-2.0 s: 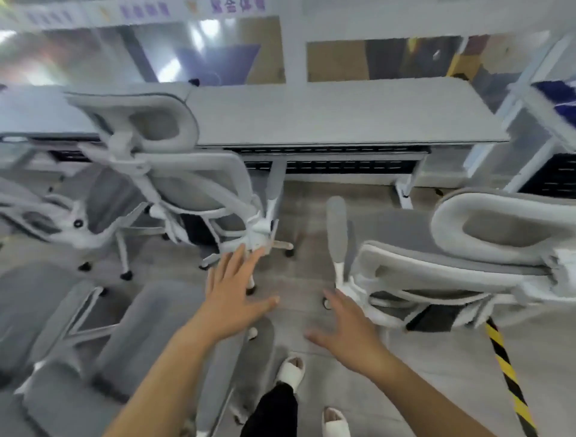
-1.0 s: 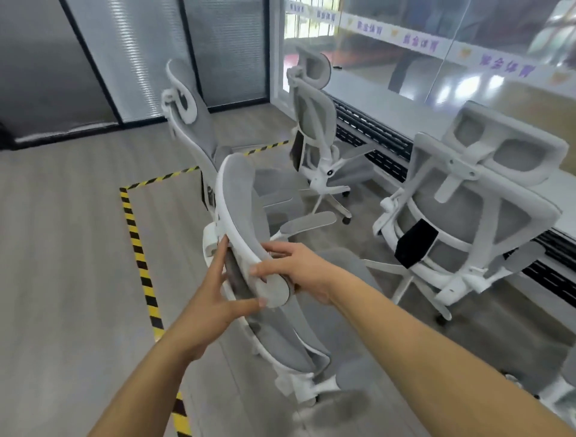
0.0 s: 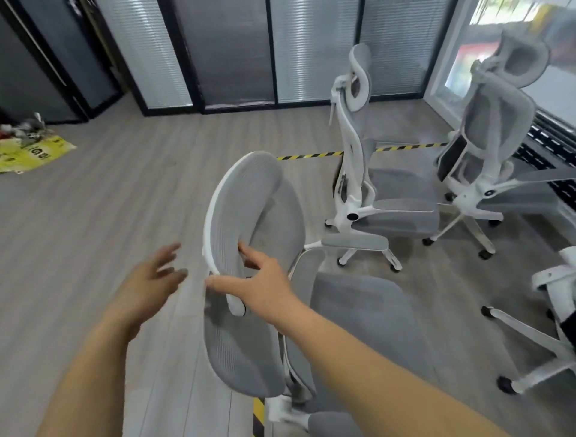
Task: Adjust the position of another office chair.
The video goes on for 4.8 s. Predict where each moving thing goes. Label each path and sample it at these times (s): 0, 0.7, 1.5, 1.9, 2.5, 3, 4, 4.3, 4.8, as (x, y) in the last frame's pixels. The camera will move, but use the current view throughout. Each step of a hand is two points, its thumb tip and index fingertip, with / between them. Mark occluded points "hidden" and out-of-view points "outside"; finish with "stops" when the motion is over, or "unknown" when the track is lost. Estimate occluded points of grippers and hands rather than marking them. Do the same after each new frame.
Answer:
gray mesh office chair with white frame: (297, 320) (436, 249) stops
gray mesh office chair with white frame: (556, 311) (556, 311) outside outside outside outside (552, 224) (542, 231) (538, 238)
left hand: (188, 271)/(184, 243) (568, 269)/(566, 230) outside outside outside (564, 150)/(563, 153) (515, 144)/(541, 146) stops
right hand: (206, 280)/(229, 243) outside outside outside outside outside outside outside outside

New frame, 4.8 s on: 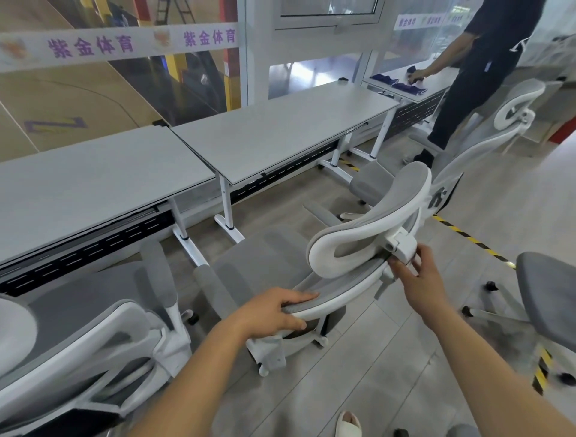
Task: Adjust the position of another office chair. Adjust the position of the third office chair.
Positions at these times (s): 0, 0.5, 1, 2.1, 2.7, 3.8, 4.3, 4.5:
gray mesh office chair with white frame: (315, 279) (310, 277) (304, 286) stops
left hand: (305, 325)/(319, 293) (307, 327)/(317, 293) (326, 335)/(288, 291) unknown
right hand: (394, 257)/(404, 244) (392, 259)/(404, 245) (399, 332)/(416, 279) unknown

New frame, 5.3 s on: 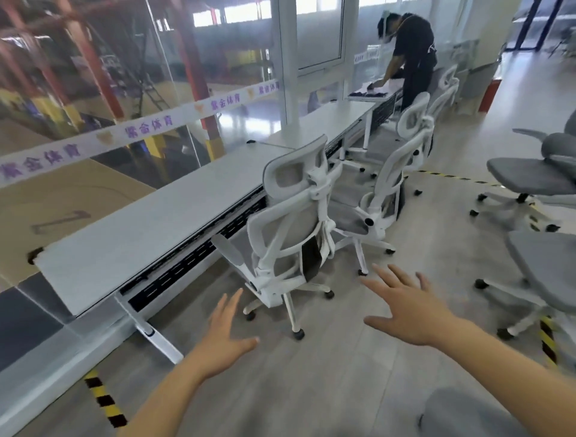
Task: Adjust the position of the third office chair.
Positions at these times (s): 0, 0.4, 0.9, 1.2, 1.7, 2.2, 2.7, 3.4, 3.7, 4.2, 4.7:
gray mesh office chair with white frame: (288, 236) (288, 236) (293, 227) (296, 234) (285, 264) (274, 315) (274, 337) (282, 336) (291, 334) (291, 336) (293, 287)
left hand: (260, 337)/(240, 285) (248, 244)/(237, 212) (259, 214)/(274, 203) (254, 228)/(272, 210) (231, 281)/(252, 251) (190, 388)/(224, 338) (181, 420)/(221, 363) (207, 417)/(242, 362) (219, 414)/(252, 360) (238, 414)/(262, 357) (230, 269)/(232, 235)
right hand: (363, 315)/(360, 272) (285, 196)/(303, 178) (285, 155)/(309, 142) (289, 164)/(307, 148) (270, 196)/(295, 182) (245, 259)/(273, 236) (235, 282)/(267, 257) (261, 280)/(284, 256) (279, 277)/(305, 253) (290, 274)/(321, 247) (293, 255)/(337, 243)

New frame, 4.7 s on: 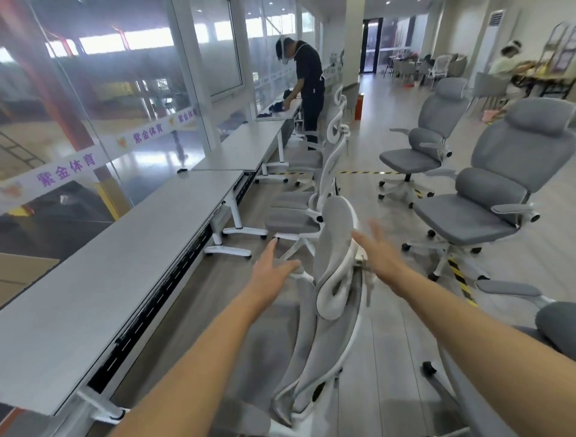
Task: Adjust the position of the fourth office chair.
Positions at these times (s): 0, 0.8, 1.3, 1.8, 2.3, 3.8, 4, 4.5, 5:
gray mesh office chair with white frame: (320, 140) (320, 140) (320, 140) (320, 140) (320, 140) (328, 129) (329, 130) (334, 114) (343, 103)
left hand: (302, 258)/(277, 236) (454, 257)/(438, 225) (428, 206)/(410, 192) (392, 175)/(379, 168) (376, 143)/(364, 140) (317, 144)/(308, 144) (316, 145)/(307, 146) (326, 122)/(322, 126) (346, 102)/(341, 103)
right hand: (350, 230)/(366, 217) (506, 258)/(519, 237) (471, 193)/(481, 181) (412, 158)/(417, 152) (389, 129)/(391, 124) (330, 116)/(324, 117) (328, 114)/(323, 116) (340, 100)/(333, 99) (346, 94)/(342, 92)

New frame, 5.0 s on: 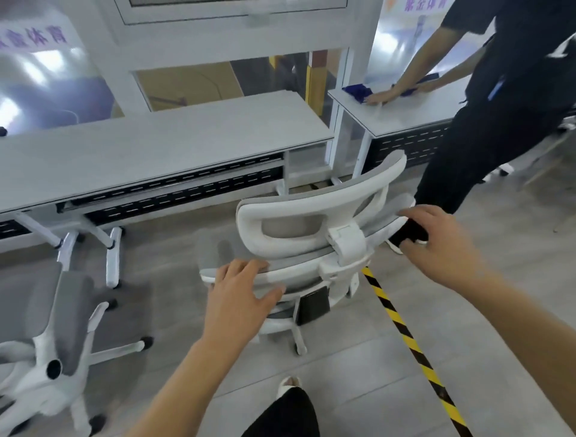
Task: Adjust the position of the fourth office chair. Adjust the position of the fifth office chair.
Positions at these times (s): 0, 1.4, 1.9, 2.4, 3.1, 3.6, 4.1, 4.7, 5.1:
gray mesh office chair with white frame: (306, 266) (362, 267) (351, 263) (376, 232) (327, 233) (321, 313) stops
left hand: (283, 286)/(270, 264) (313, 310)/(284, 295) (302, 294)/(275, 279) (287, 277)/(257, 258) (322, 262)/(293, 261) unknown
right hand: (400, 238)/(395, 214) (416, 268)/(415, 243) (400, 255)/(400, 230) (416, 207)/(402, 205) (343, 207)/(304, 178) outside unknown

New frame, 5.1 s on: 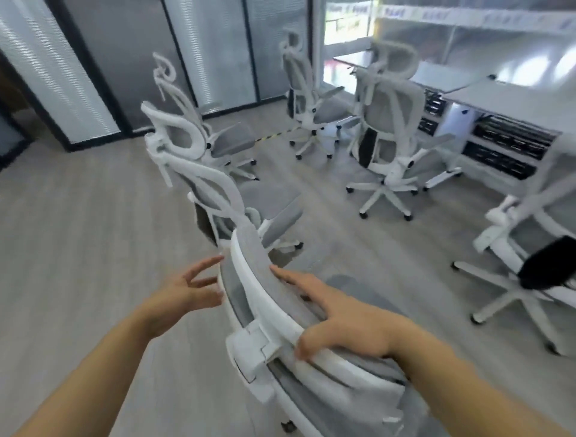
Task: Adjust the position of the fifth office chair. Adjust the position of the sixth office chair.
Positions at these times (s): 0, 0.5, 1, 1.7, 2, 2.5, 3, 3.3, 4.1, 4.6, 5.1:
gray mesh office chair with white frame: (315, 365) (302, 341) (333, 333) (415, 356) (427, 370) (423, 372) (416, 373) (419, 370) (374, 302) stops
left hand: (228, 297)/(226, 259) (223, 285)/(234, 258) (257, 264)/(270, 244) (359, 283)/(366, 265) (376, 291)/(380, 269) (371, 292)/(376, 269) (361, 288)/(368, 267) (357, 286)/(369, 263) (163, 225)/(173, 198) (139, 167)/(136, 149) (162, 142)/(168, 135)
right hand: (291, 349)/(270, 265) (274, 326)/(281, 281) (298, 397)/(345, 388) (467, 420)/(503, 420) (480, 412)/(519, 426) (474, 405)/(514, 424) (453, 406)/(490, 427) (438, 399)/(474, 410) (196, 229)/(225, 212) (163, 170)/(180, 155) (190, 156)/(202, 153)

